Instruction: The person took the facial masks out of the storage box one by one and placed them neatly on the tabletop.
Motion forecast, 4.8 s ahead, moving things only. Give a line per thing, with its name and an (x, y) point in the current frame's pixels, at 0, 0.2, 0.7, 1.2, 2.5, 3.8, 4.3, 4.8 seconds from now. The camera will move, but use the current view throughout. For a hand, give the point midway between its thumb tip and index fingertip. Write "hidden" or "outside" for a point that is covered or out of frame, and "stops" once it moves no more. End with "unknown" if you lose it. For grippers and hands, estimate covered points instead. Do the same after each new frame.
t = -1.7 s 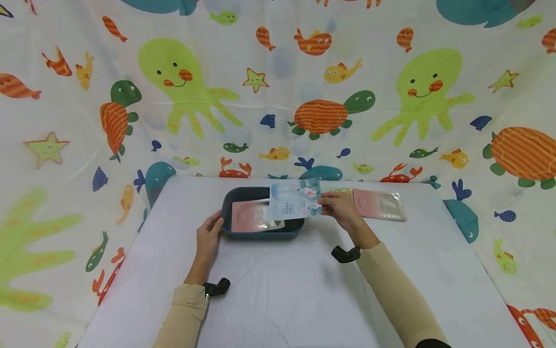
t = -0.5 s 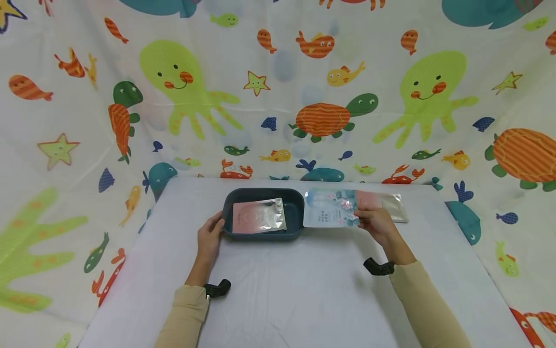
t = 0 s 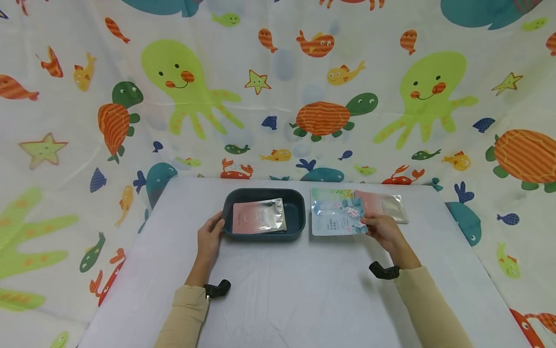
blue floral facial mask packet: (338, 217) (337, 222) (336, 228) (336, 232) stops
right hand: (356, 217) (354, 222) (353, 230) (355, 235) (338, 221) (289, 197) (276, 203) (275, 215)

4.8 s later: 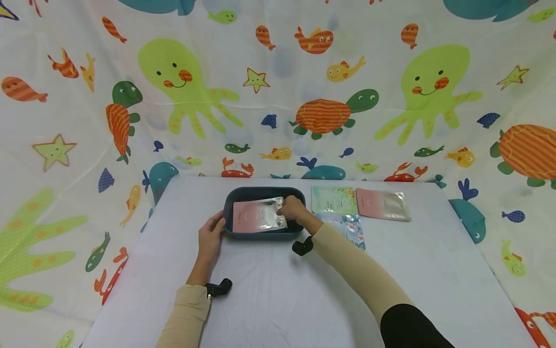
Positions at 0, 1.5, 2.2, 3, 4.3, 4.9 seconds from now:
pink and silver facial mask packet: (259, 215) (257, 212) (269, 209) (285, 203) (330, 206) (352, 211)
right hand: (276, 214) (272, 208) (281, 201) (299, 195) (346, 197) (372, 203)

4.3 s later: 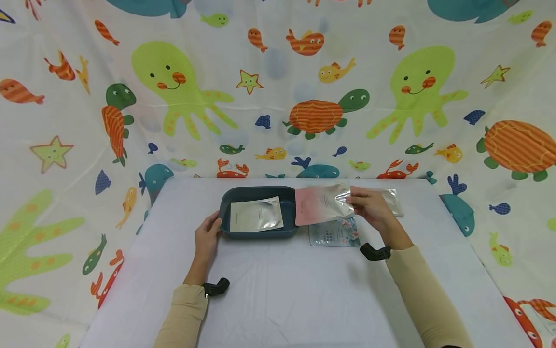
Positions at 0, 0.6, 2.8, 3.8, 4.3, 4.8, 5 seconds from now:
pink and silver facial mask packet: (324, 204) (346, 208) (388, 233) stops
right hand: (340, 195) (365, 200) (410, 234) (395, 214) (363, 199) (325, 191) (308, 194)

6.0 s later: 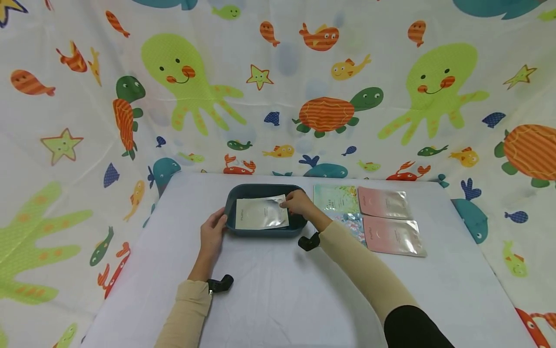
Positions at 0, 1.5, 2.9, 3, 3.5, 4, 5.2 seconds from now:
cream facial mask packet: (261, 213) (257, 210) (273, 205) (276, 204) (289, 203) (301, 205) (329, 224)
right hand: (278, 203) (273, 209) (293, 202) (295, 202) (311, 200) (325, 203) (352, 224)

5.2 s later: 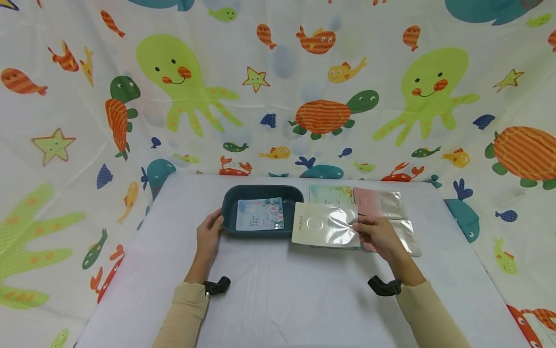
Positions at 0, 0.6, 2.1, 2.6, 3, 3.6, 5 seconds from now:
cream facial mask packet: (326, 225) (338, 239) (341, 271) stops
right hand: (349, 225) (359, 240) (368, 273) (361, 258) (347, 244) (330, 211) (278, 201)

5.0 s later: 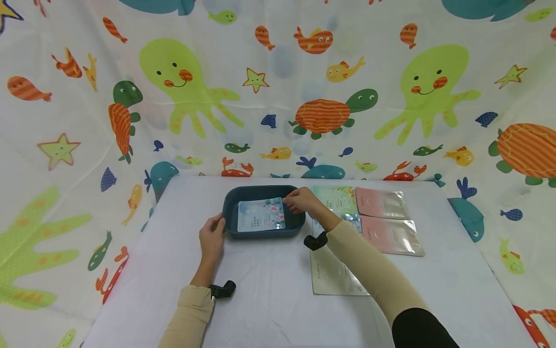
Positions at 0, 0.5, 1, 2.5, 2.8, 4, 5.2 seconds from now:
blue floral facial mask packet: (261, 215) (261, 215) (261, 215) (259, 210) (264, 210) (280, 207) (300, 202)
right hand: (279, 201) (271, 213) (272, 215) (269, 208) (275, 207) (293, 203) (317, 200)

